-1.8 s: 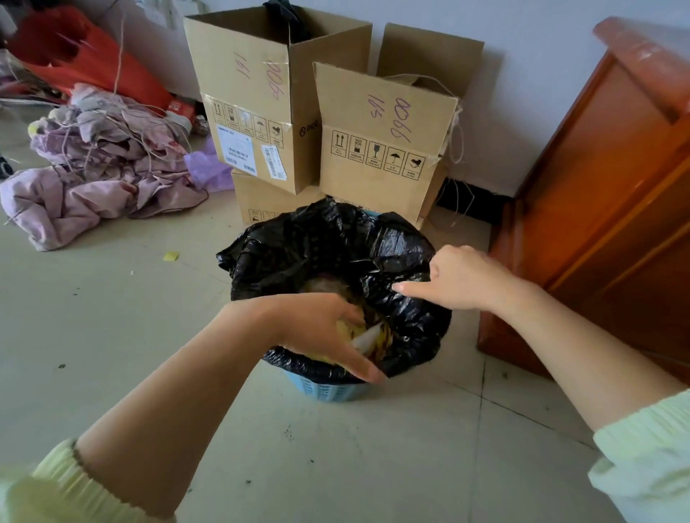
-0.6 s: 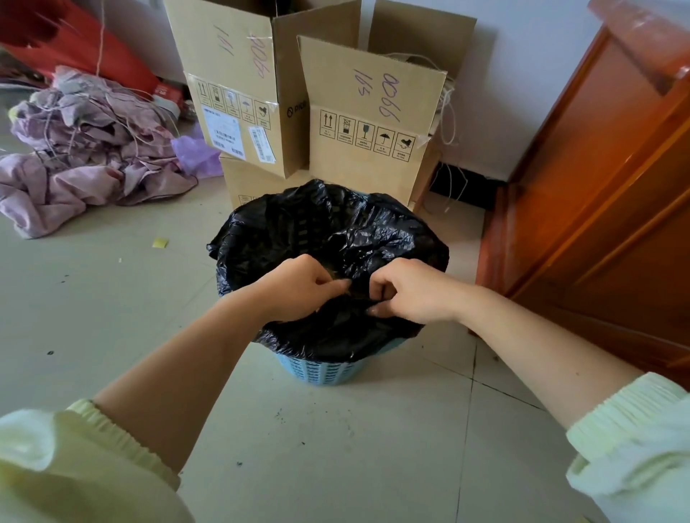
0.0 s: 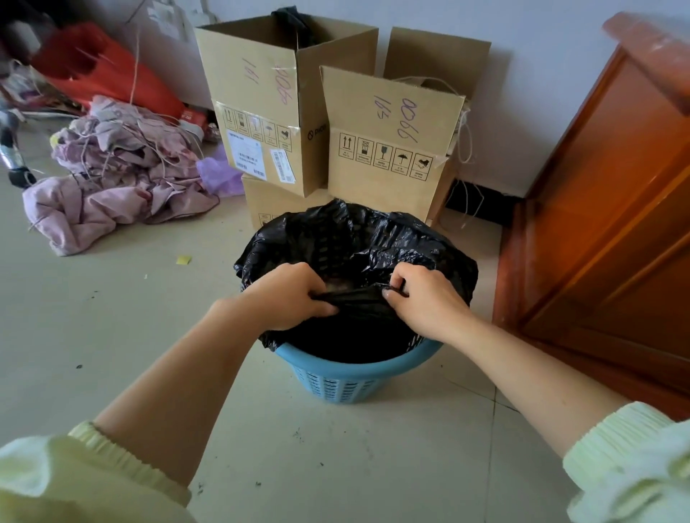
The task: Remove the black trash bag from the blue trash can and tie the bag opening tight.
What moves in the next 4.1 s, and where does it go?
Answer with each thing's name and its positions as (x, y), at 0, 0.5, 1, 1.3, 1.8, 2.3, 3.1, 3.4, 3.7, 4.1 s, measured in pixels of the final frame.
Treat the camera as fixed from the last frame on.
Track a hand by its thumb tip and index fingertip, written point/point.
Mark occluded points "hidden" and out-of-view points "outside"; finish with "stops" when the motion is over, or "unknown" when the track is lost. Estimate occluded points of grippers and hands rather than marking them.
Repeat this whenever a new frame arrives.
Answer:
black trash bag: (354, 278) (349, 280) (354, 283) (346, 285) (350, 286) (341, 256) (49, 280) (54, 350) (93, 372) (117, 372)
left hand: (339, 310)/(320, 313) (269, 282)/(245, 303) (263, 260)/(242, 234) (307, 272)/(308, 248) (316, 265)/(308, 285) (265, 186)/(286, 194) outside outside outside (20, 371)/(46, 351)
right hand: (382, 285)/(394, 289) (411, 267)/(464, 239) (405, 264)/(406, 239) (364, 271)/(347, 264) (381, 282)/(377, 276) (391, 201)/(390, 205) (65, 175)/(67, 181) (106, 280)/(108, 277) (105, 312)/(158, 307) (150, 317)/(181, 292)

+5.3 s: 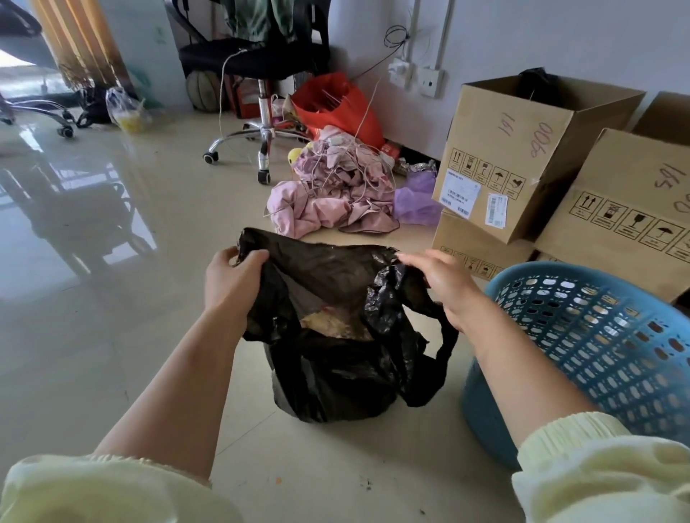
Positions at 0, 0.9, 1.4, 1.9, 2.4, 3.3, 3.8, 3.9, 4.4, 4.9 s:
black trash bag: (339, 336) (343, 327) (365, 321) (375, 328) (376, 339) (379, 346) (375, 346) (373, 347) (372, 343) (364, 353)
left hand: (262, 248)/(251, 249) (288, 295)/(278, 289) (282, 264)/(276, 293) (268, 217)/(265, 232) (386, 203)/(374, 193) (385, 227)/(385, 233) (373, 237)/(366, 241) (375, 237)/(368, 243) (367, 252)/(376, 274) (362, 261)/(369, 249)
right hand: (394, 255)/(405, 257) (409, 294)/(428, 290) (465, 218)/(456, 199) (481, 169)/(483, 204) (430, 186)/(432, 191) (420, 188)/(407, 180) (402, 226)/(399, 222) (401, 225)/(398, 221) (432, 199)/(434, 199) (393, 268)/(394, 264)

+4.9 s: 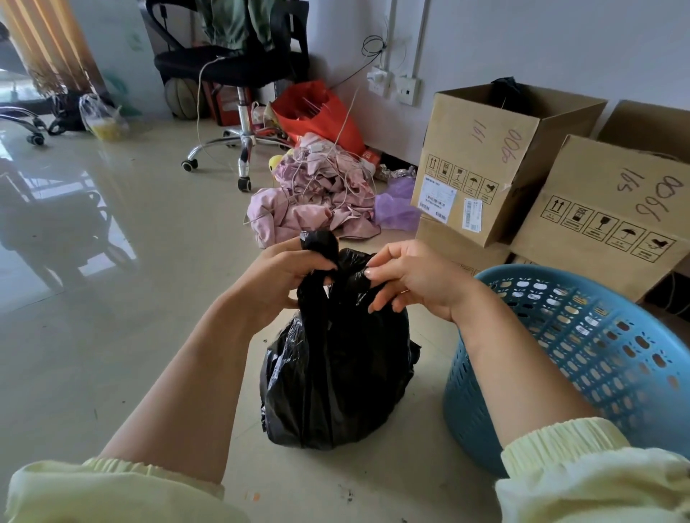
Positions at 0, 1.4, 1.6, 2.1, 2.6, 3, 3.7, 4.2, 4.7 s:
black trash bag: (337, 361) (332, 379) (332, 378) (330, 377) (331, 368) (332, 367) (336, 368) (342, 366) (335, 380)
left hand: (334, 268)/(341, 256) (312, 283)/(314, 275) (308, 281)/(307, 272) (306, 283)/(312, 263) (301, 253)/(307, 259) (253, 292)/(256, 296) (288, 306)/(288, 317) (276, 311)/(288, 328) (263, 329)/(267, 356)
right hand: (366, 274)/(367, 270) (322, 312)/(337, 306) (324, 307)/(339, 308) (334, 267)/(330, 290) (350, 236)/(351, 247) (408, 277)/(401, 276) (367, 301)/(365, 311) (391, 301)/(378, 316) (399, 310)/(386, 325)

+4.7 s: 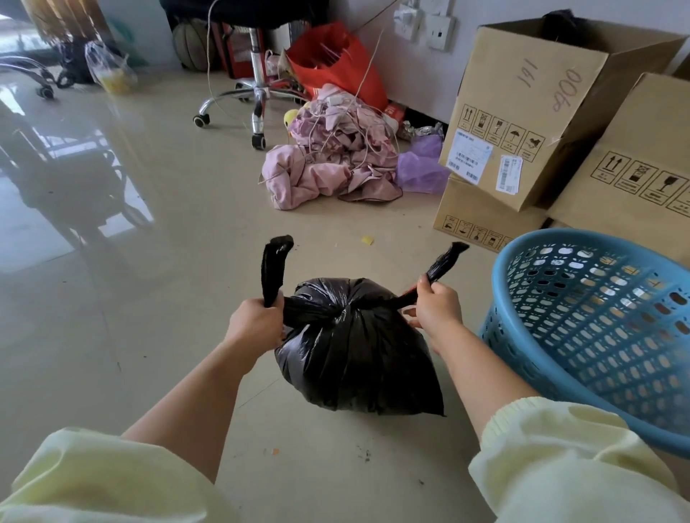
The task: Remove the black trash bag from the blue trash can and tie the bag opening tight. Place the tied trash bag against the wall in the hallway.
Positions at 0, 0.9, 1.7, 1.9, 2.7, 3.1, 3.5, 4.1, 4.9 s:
black trash bag: (356, 345) (370, 349) (380, 336) (367, 324) hidden hidden hidden hidden hidden
left hand: (281, 290)/(285, 317) (357, 306)/(362, 293) (365, 318)/(350, 296) (335, 328)/(333, 284) unknown
right hand: (426, 274)/(410, 291) (373, 272)/(373, 271) (360, 228)/(364, 233) (344, 221)/(349, 224) unknown

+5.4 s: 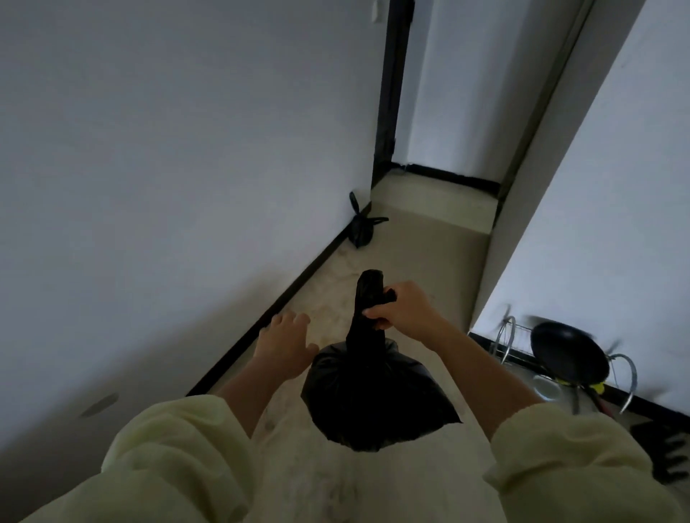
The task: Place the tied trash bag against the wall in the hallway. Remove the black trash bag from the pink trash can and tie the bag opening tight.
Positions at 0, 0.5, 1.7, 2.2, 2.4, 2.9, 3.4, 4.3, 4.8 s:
black trash bag: (373, 394) (396, 237) (360, 183) (354, 208) (352, 215) (343, 223) (346, 228) (346, 228) hidden
left hand: (315, 343)/(308, 319) (366, 221)/(355, 212) (345, 188)/(341, 181) (337, 200)/(336, 193) (330, 201)/(331, 193) (327, 195)/(329, 191) (331, 199)/(331, 194) (336, 201)/(320, 201) (333, 270)/(315, 282)
right hand: (364, 312)/(374, 315) (386, 200)/(393, 202) (361, 171)/(367, 170) (354, 200)/(359, 196) (353, 207)/(356, 201) (349, 215)/(350, 210) (345, 208)/(343, 208) (335, 197)/(324, 197) (318, 260)/(296, 264)

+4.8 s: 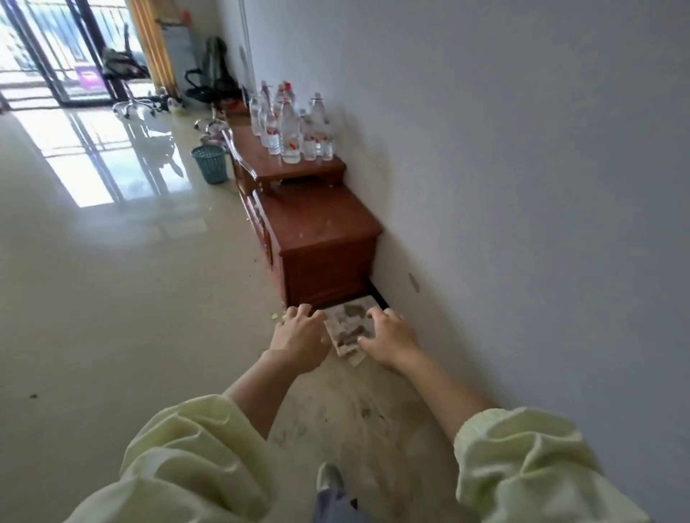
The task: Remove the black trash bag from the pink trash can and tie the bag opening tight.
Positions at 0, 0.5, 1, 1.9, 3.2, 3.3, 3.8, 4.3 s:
left hand: (328, 336)/(326, 314) (204, 215)/(197, 204) (114, 157)/(111, 149) (63, 92)/(60, 89) outside outside outside outside
right hand: (359, 336)/(369, 316) (230, 211)/(236, 200) (143, 155)/(150, 148) (89, 94)/(91, 90) (21, 57)/(20, 55) (10, 56)/(9, 53) outside outside

